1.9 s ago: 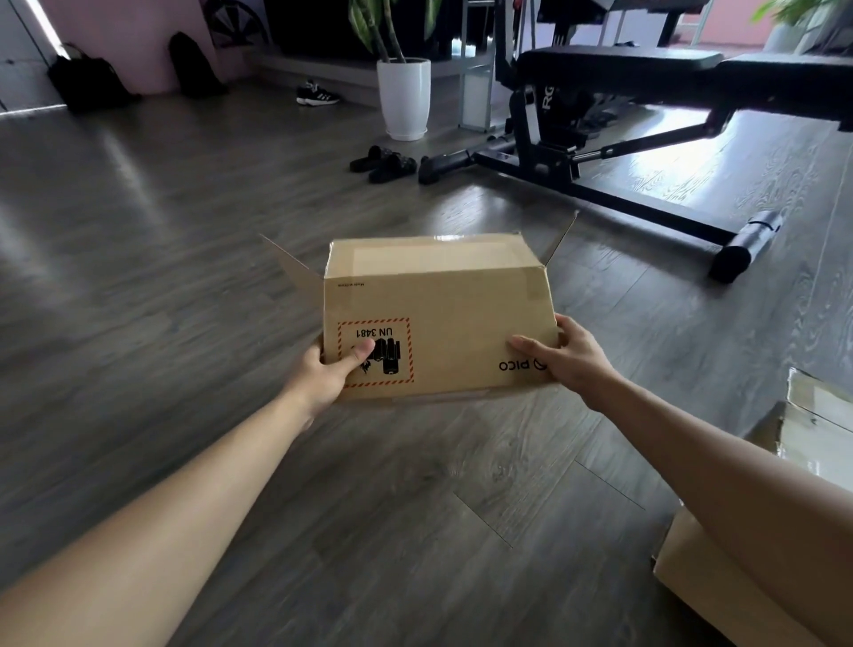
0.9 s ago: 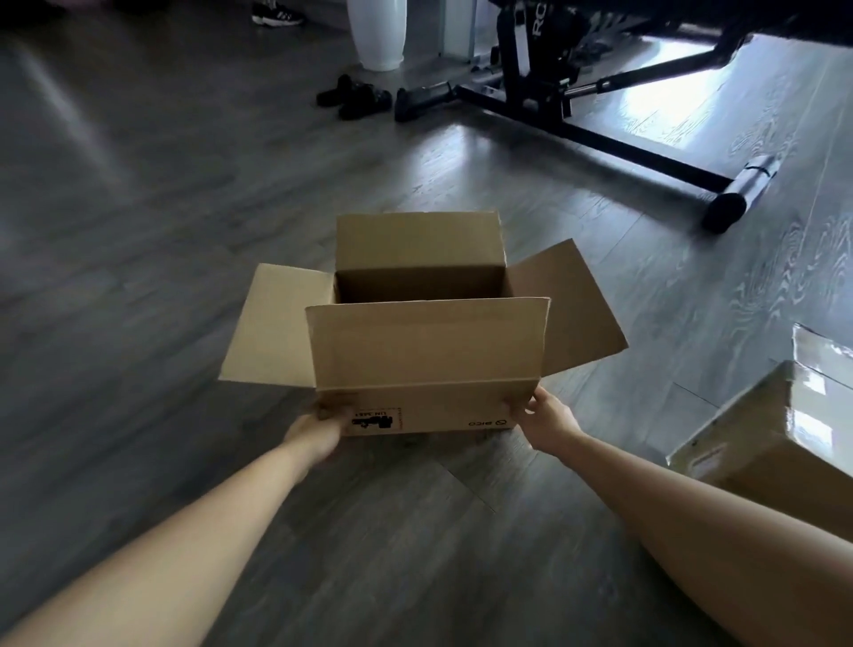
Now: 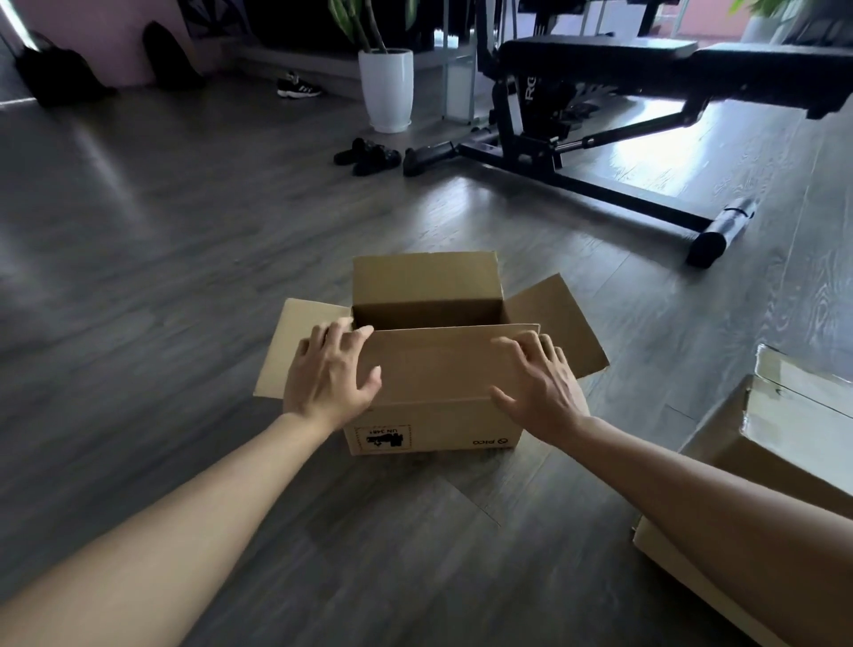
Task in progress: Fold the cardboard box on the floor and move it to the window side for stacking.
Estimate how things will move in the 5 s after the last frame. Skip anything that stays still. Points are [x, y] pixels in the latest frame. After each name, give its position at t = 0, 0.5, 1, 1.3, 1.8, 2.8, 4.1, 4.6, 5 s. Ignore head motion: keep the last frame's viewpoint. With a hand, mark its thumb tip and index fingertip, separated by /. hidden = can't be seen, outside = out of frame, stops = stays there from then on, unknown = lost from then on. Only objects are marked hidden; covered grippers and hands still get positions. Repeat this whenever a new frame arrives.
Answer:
left hand: [377, 370]/[363, 329] [389, 330]/[374, 348] [407, 450]/[397, 388] [361, 393]/[339, 348] [325, 322]/[288, 311] [431, 432]/[397, 374] [424, 417]/[401, 373] [458, 337]/[424, 308] [423, 338]/[391, 302]
right hand: [489, 392]/[498, 340] [472, 349]/[488, 332] [459, 450]/[476, 386] [459, 434]/[472, 385] [454, 429]/[468, 383] [501, 355]/[524, 315] [464, 481]/[463, 379] [456, 362]/[470, 318] [455, 332]/[486, 291]

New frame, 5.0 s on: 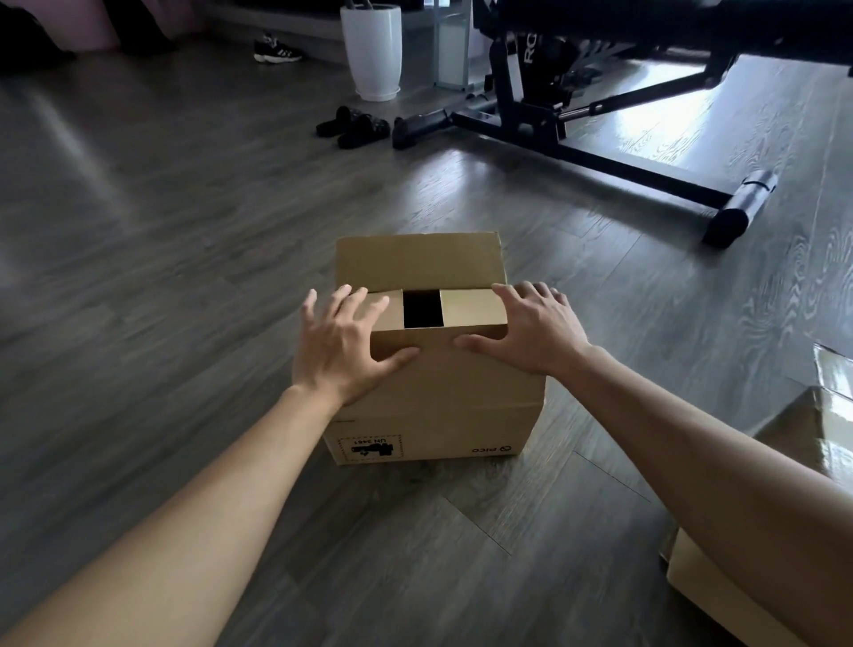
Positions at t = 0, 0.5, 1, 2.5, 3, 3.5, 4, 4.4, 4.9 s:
brown cardboard box: [429, 360] [426, 355] [432, 379] [430, 438] [434, 453] [440, 451] stops
left hand: [419, 347]/[380, 300] [407, 366]/[372, 326] [412, 394]/[373, 351] [364, 323]/[298, 286] [372, 376]/[341, 359] [414, 457]/[381, 391] [363, 424]/[334, 389] [345, 421]/[293, 442] [350, 421]/[357, 449]
right hand: [457, 339]/[493, 286] [454, 354]/[490, 319] [463, 381]/[497, 339] [476, 433]/[499, 384] [480, 442]/[505, 376] [486, 437]/[496, 376] [494, 410]/[494, 384] [503, 397]/[540, 409] [509, 397]/[534, 434]

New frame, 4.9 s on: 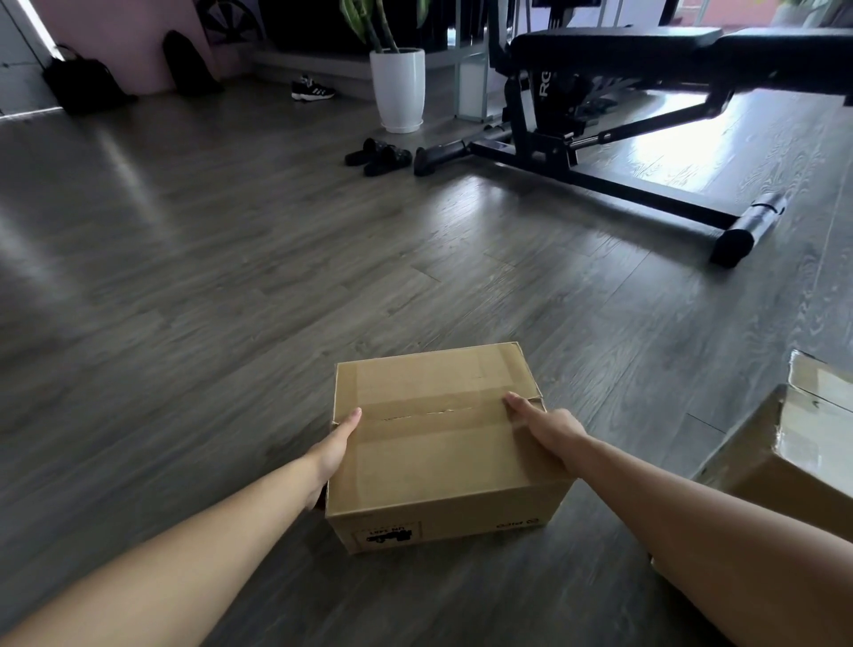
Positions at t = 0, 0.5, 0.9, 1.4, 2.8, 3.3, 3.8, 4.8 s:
brown cardboard box: [446, 440] [455, 332] outside hidden hidden hidden hidden hidden
left hand: [363, 407]/[369, 435] [378, 297]/[369, 332] outside/[319, 20] unknown
right hand: [505, 391]/[530, 429] [533, 294]/[542, 334] outside unknown

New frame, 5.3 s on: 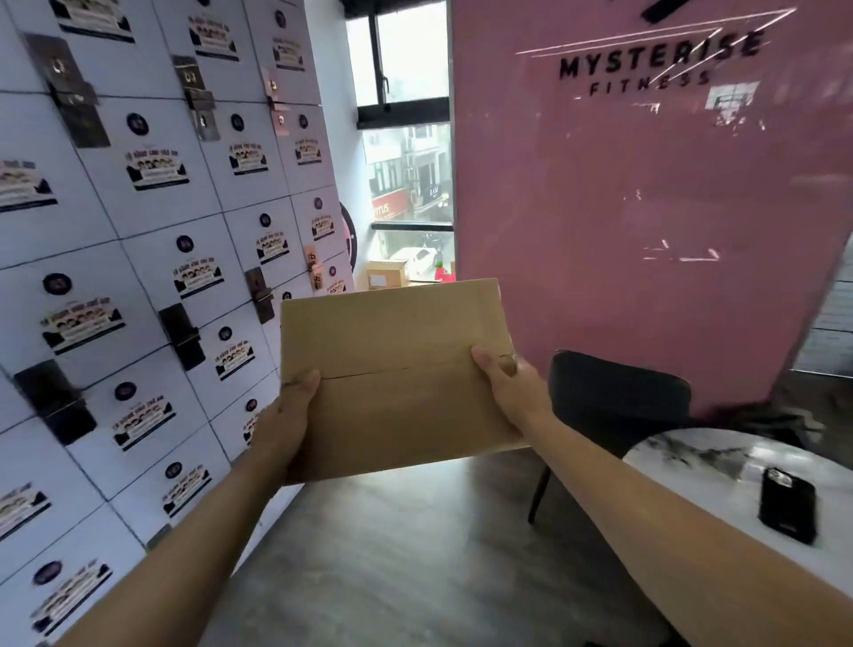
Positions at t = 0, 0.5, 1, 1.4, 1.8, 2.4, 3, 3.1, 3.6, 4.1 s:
brown cardboard box: [396, 378] [393, 299] [406, 271] [399, 258] [400, 243] [390, 231] [405, 227] [409, 228] [417, 240] [425, 252]
left hand: [311, 362]/[309, 381] [337, 276]/[343, 292] [368, 244]/[367, 266] [368, 233]/[365, 250] [372, 223]/[370, 235] [370, 210]/[366, 221] [386, 205]/[382, 217] [390, 206]/[385, 219] [400, 219]/[397, 228] [407, 231]/[405, 240]
right hand: [472, 340]/[484, 357] [431, 270]/[440, 284] [434, 244]/[439, 254] [423, 231]/[428, 243] [418, 219]/[427, 232] [408, 210]/[417, 221] [417, 209]/[422, 219] [420, 209]/[426, 220] [427, 219]/[432, 229] [431, 232]/[435, 240]

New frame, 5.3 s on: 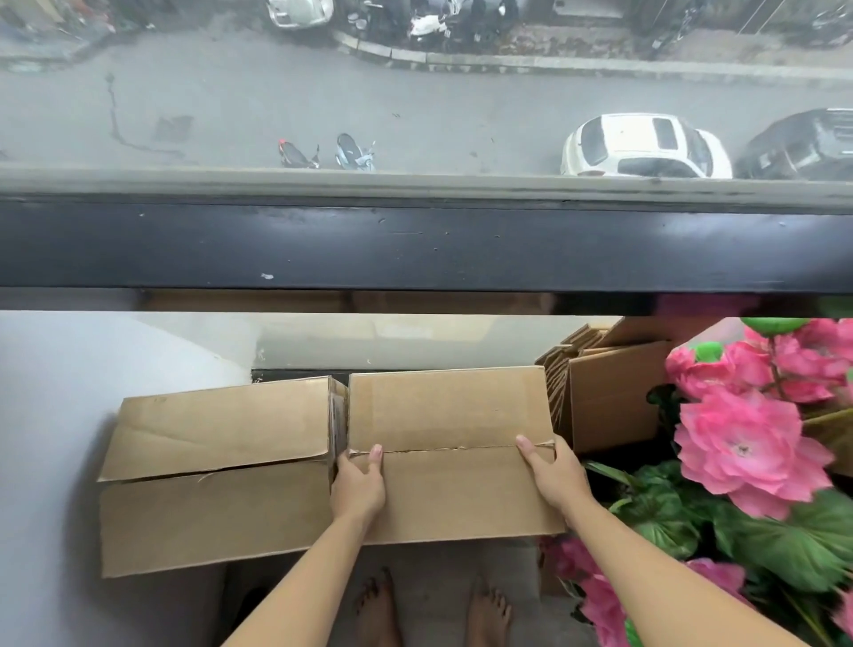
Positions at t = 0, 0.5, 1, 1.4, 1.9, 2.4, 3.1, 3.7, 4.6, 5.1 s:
brown cardboard box: [453, 454] [453, 454] [436, 446] [441, 440] [441, 440] [441, 440] hidden hidden hidden hidden
left hand: [374, 446]/[352, 455] [446, 485]/[413, 422] [429, 477]/[399, 420] [473, 510]/[443, 437] outside outside unknown
right hand: [518, 435]/[531, 439] [526, 440]/[539, 443] [514, 446]/[539, 431] [563, 500]/[594, 453] outside outside unknown

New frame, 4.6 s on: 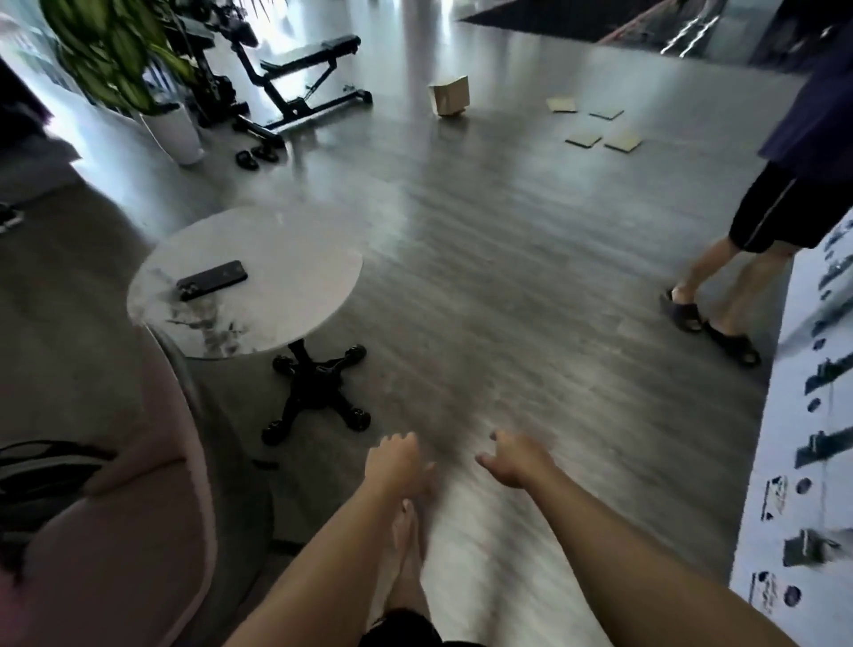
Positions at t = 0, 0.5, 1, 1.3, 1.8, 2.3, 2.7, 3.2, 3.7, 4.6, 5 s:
left hand: [435, 461]/[413, 443] [446, 290]/[430, 284] [468, 202]/[453, 203] [460, 173]/[448, 175] [476, 131]/[468, 135] [492, 93]/[484, 97] [481, 76]/[474, 80] [489, 61]/[482, 64] [496, 44]/[488, 49] [503, 24]/[495, 29] [495, 26]/[488, 32]
right hand: [475, 453]/[495, 435] [477, 306]/[490, 308] [490, 212]/[501, 215] [485, 176]/[496, 180] [496, 133]/[506, 140] [509, 97]/[516, 103] [499, 77]/[506, 83] [504, 65]/[510, 71] [506, 46]/[511, 51] [514, 24]/[517, 29] [501, 21]/[503, 26]

